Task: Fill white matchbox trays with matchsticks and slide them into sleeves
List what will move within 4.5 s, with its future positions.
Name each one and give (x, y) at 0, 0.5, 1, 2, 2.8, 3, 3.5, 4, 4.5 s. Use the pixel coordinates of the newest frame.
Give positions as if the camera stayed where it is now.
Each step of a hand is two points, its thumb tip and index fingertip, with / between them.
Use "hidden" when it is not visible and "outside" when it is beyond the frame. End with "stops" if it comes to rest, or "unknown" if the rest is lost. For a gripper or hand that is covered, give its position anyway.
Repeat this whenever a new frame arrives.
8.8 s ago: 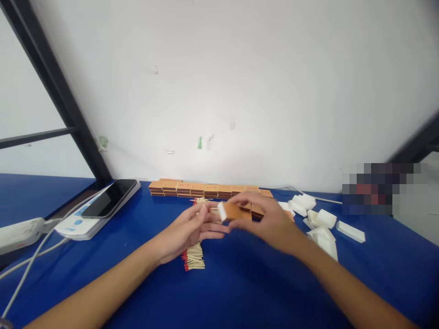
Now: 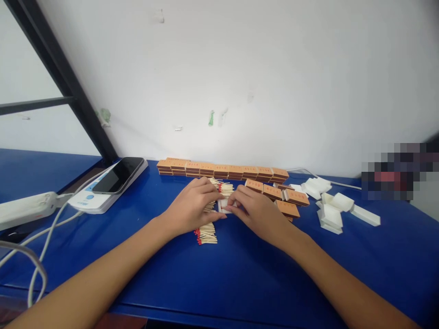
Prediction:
white matchbox tray: (223, 206) (218, 191) (222, 197) (217, 188) (217, 189) (217, 189) (218, 189) (224, 202) (218, 190)
red-tipped matchstick: hidden (225, 205) (230, 197) hidden hidden hidden hidden hidden hidden
left hand: (226, 216)/(225, 198) (217, 202)/(215, 187) (221, 209)/(218, 193) (216, 198)/(213, 185) (216, 198)/(213, 185) (215, 199)/(213, 185) (215, 199)/(213, 185) (224, 212)/(222, 195) (216, 200)/(214, 186)
right hand: (230, 203)/(232, 207) (232, 205)/(232, 209) (239, 196)/(238, 201) (232, 204)/(232, 207) (230, 205)/(229, 207) (231, 205)/(229, 208) (234, 205)/(234, 209) (233, 199)/(233, 203) (233, 204)/(231, 206)

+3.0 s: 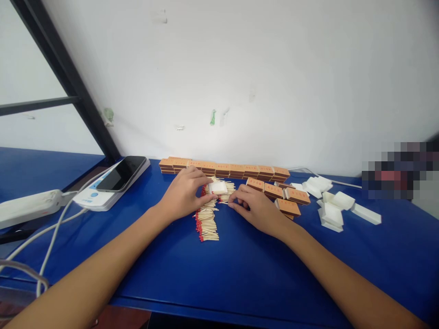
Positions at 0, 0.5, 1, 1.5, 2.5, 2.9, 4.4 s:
white matchbox tray: (218, 187) (219, 188) (226, 200) (220, 189) stops
left hand: (217, 197)/(215, 183) (217, 197)/(214, 183) (225, 210)/(224, 193) (218, 198)/(215, 184) stops
right hand: (232, 203)/(231, 206) (235, 203)/(236, 207) (234, 197)/(234, 201) (234, 202)/(233, 204) (238, 194)/(237, 200) (233, 201)/(234, 205) (237, 197)/(236, 200)

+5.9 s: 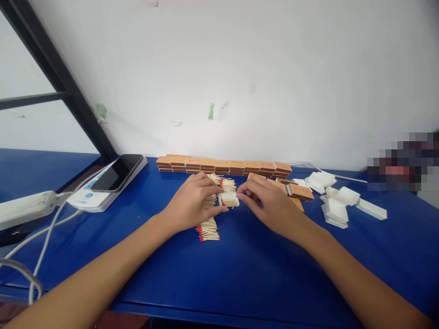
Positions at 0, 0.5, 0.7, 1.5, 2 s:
white matchbox tray: (228, 199) (221, 184) (220, 184) stops
red-tipped matchstick: (233, 204) (231, 204) (229, 194) hidden hidden
left hand: (228, 211)/(226, 194) (219, 194)/(215, 180) stops
right hand: (240, 195)/(239, 200) (236, 202)/(237, 206) (236, 197)/(235, 200) (225, 201)/(227, 201) (235, 200)/(237, 204)

